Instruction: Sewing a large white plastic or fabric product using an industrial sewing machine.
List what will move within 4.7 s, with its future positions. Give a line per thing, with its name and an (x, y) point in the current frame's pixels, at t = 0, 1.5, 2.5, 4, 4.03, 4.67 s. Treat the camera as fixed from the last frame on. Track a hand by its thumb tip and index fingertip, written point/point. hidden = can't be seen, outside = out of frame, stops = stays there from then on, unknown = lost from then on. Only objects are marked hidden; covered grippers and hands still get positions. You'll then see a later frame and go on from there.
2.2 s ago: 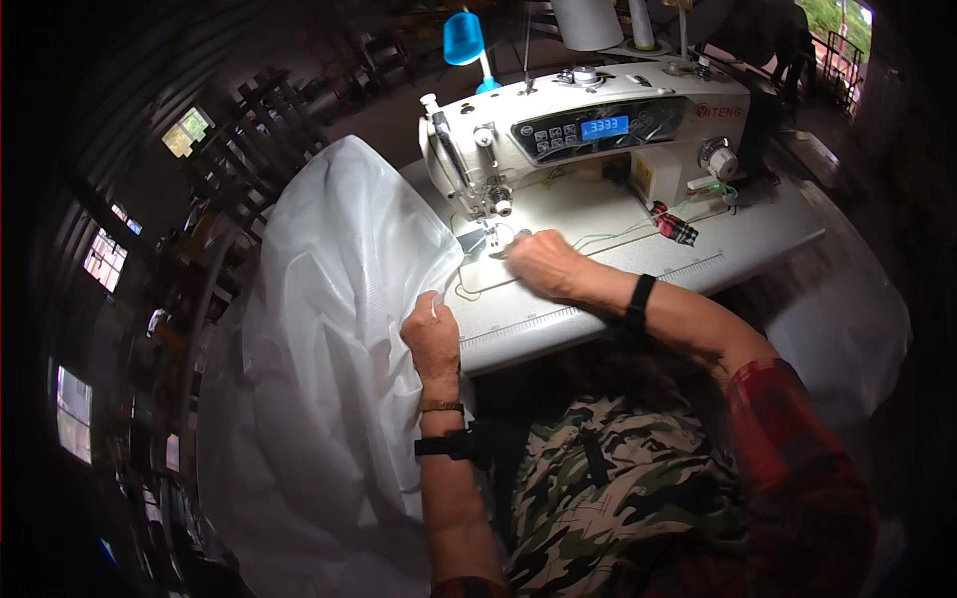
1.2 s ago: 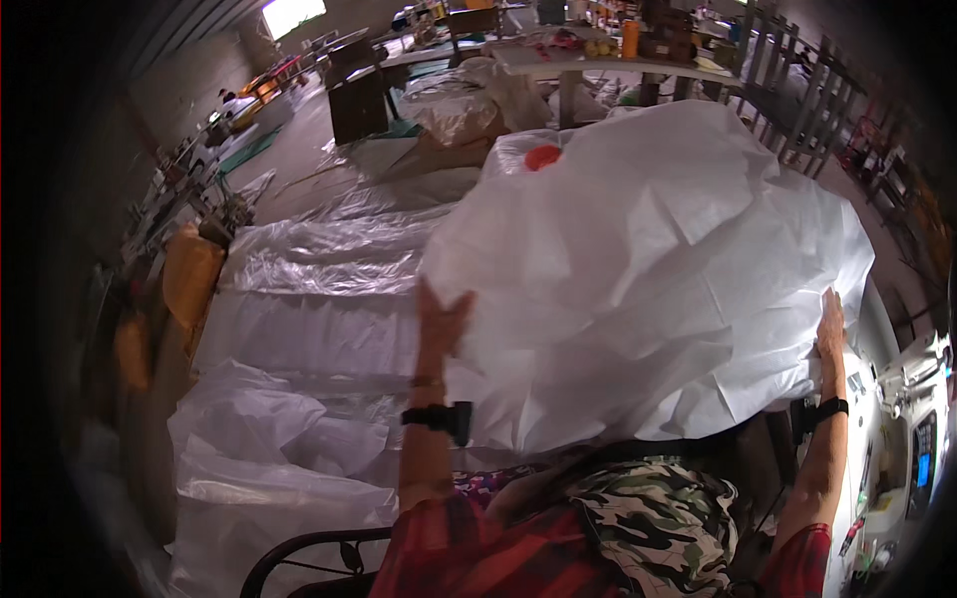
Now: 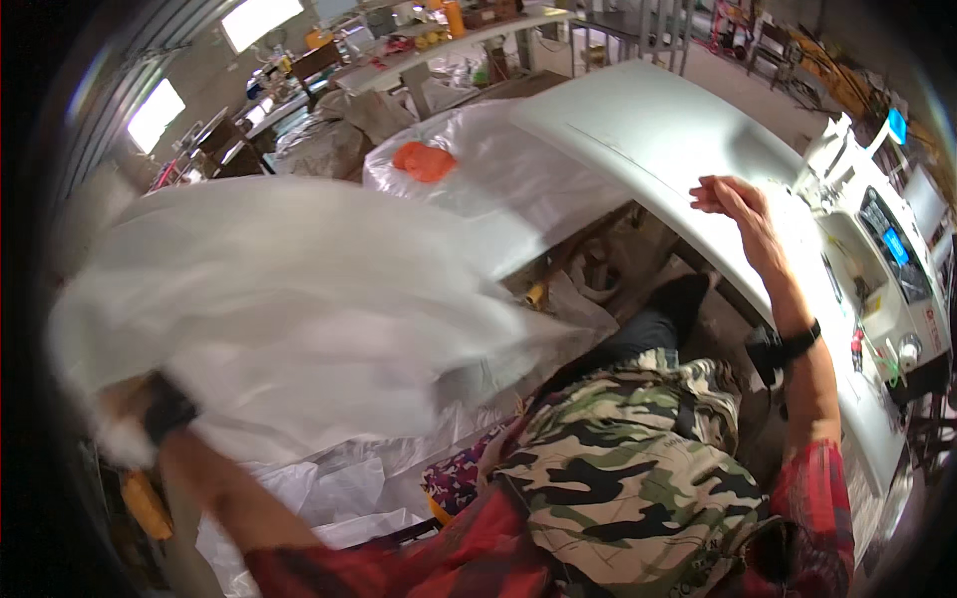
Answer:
large white woven bag: (292, 314) (334, 362) (334, 362) hidden hidden hidden
large white woven bag: (273, 378) (273, 378) (411, 313) (521, 310) (521, 310) (572, 301)
left hand: (232, 352)/(232, 350) (532, 247)/(525, 237) (532, 242)/(530, 240) (585, 337)/(572, 358) (585, 328)/(576, 352) (677, 359)/(690, 343)
right hand: (720, 187)/(698, 184) (749, 264)/(747, 252) (750, 269)/(747, 250) (635, 365)/(633, 361) (636, 365)/(633, 362) (701, 346)/(692, 357)

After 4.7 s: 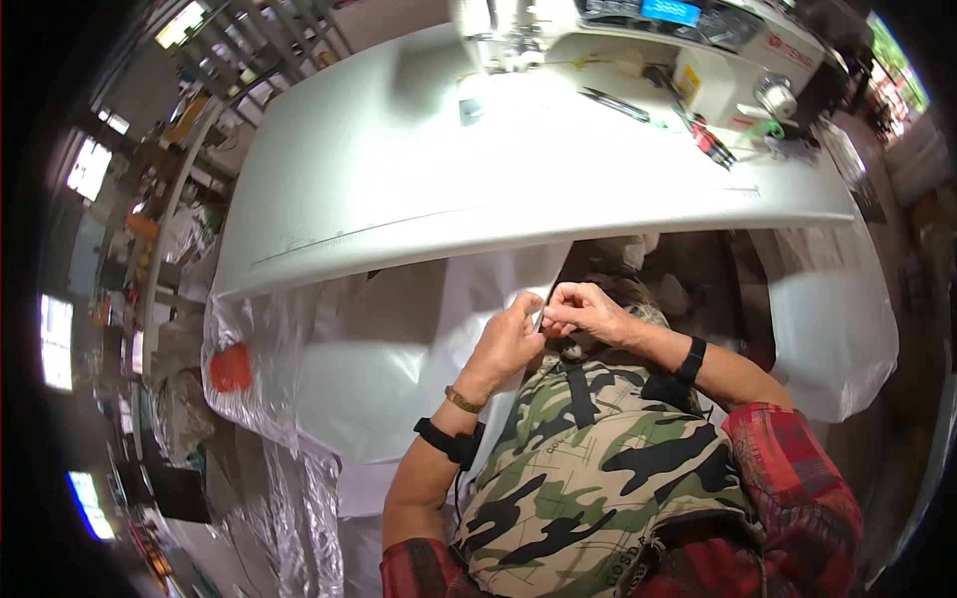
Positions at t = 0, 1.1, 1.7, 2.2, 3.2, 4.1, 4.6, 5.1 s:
large white woven bag: (419, 366) (424, 359) (429, 358) (430, 355) (427, 354) (427, 358) (447, 352) (472, 353)
left hand: (540, 335)/(537, 307) (558, 323)/(549, 322) (561, 322)/(549, 317) (556, 319)/(546, 319) (550, 319)/(548, 325) (549, 321)/(549, 326) (544, 322)/(547, 323) (496, 307)/(497, 305)
right hand: (547, 307)/(551, 316) (567, 303)/(564, 321) (566, 304)/(566, 317) (562, 307)/(562, 322) (558, 313)/(562, 326) (561, 311)/(563, 326) (562, 295)/(559, 281) (572, 278)/(561, 275)

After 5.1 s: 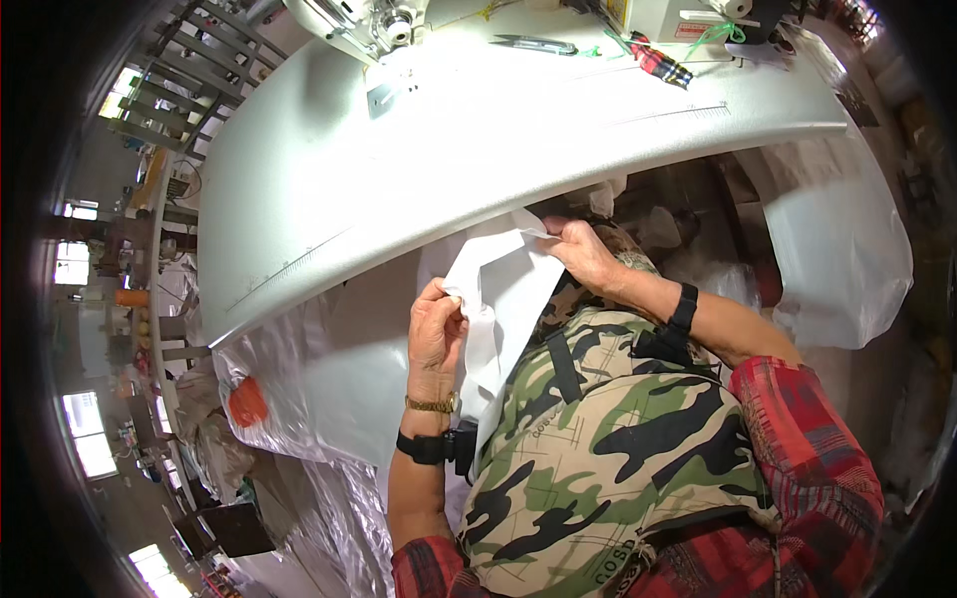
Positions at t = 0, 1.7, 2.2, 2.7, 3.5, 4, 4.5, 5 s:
large white woven bag: (449, 344) (226, 331) (248, 309) (472, 410) (433, 277) (362, 380) (345, 358) (342, 352)
right hand: (538, 242)/(527, 240) (628, 199)/(638, 149) (643, 224)/(655, 141) (782, 347)/(775, 349) (679, 239)/(684, 218) (305, 226)/(288, 225) (325, 220)/(296, 224) (328, 222)/(297, 225)

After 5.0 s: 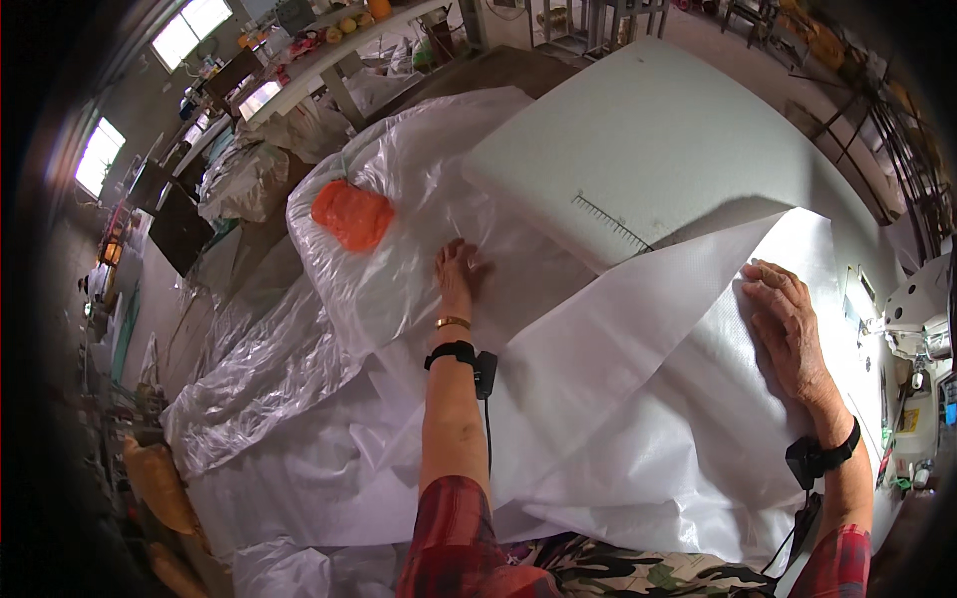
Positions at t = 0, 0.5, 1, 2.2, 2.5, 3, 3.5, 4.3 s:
large white woven bag: (628, 404) (628, 398) (632, 401) (625, 400) (633, 402) (732, 459) stops
clear plastic liner: (336, 306) (341, 301) (342, 300) (341, 304) (330, 320) (298, 402) outside (665, 489)
left hand: (471, 255)/(466, 250) (479, 259)/(476, 255) (442, 243)/(442, 243) (422, 229)/(417, 229) (436, 289)/(434, 286) (457, 372)/(454, 370) unknown
right hand: (757, 323)/(746, 287) (758, 321)/(747, 287) (757, 322)/(746, 288) (758, 317)/(747, 289) (756, 311)/(746, 287) (751, 339)/(766, 298) outside (724, 504)/(721, 494)

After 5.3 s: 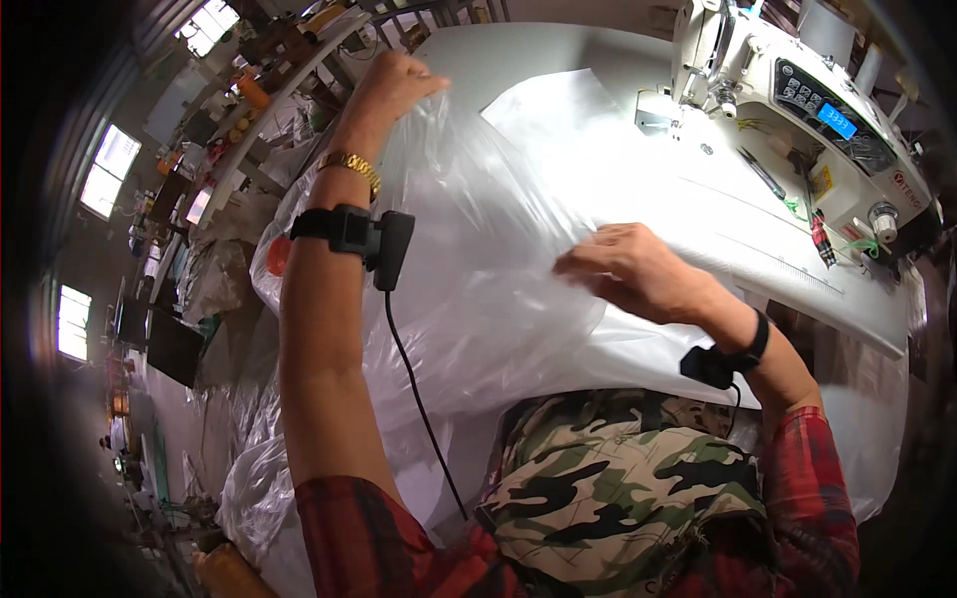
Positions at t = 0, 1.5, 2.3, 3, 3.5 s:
large white woven bag: (606, 306) (606, 306) (606, 306) (607, 275) (594, 271)
clear plastic liner: (456, 292) (496, 270) (516, 273) (561, 244) (548, 237)
left hand: (448, 82)/(414, 98) (594, 229)/(606, 126) (501, 130)/(501, 132) (551, 65)/(541, 67) (557, 85)/(548, 86)
right hand: (578, 280)/(567, 270) (691, 169)/(669, 179) (689, 195)/(672, 209) (693, 230)/(704, 231) (683, 234)/(696, 228)

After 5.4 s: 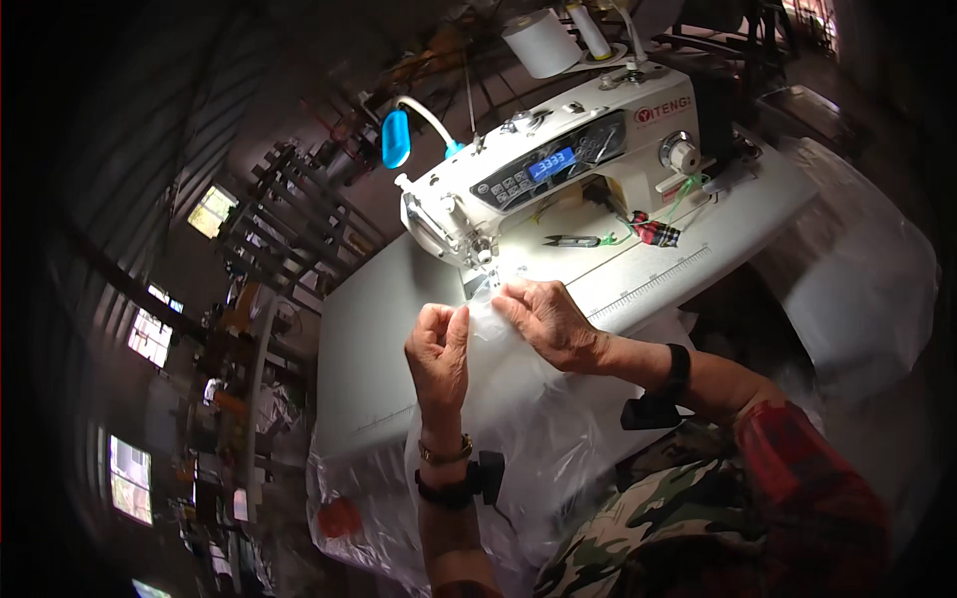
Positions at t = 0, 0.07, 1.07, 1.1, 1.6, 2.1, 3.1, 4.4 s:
large white woven bag: (546, 419) (544, 415) (541, 416) (543, 414) (568, 390) (562, 416) (552, 412) (555, 407)
clear plastic liner: (501, 441) (500, 438) (505, 458) (506, 456) (523, 426) (523, 445) (513, 439) (476, 470)
left hand: (465, 308)/(460, 323) (469, 305)/(466, 317) (501, 299)/(506, 312) (501, 294)/(501, 307) (508, 282)/(501, 285) (529, 321)/(508, 304) (514, 317)/(496, 299) (399, 497)/(394, 504)
right hand: (497, 301)/(505, 308) (497, 301)/(508, 307) (537, 336)/(519, 321) (539, 335)/(524, 321) (517, 293)/(515, 292) (516, 313)/(511, 294) (509, 310)/(514, 290) (562, 495)/(566, 499)

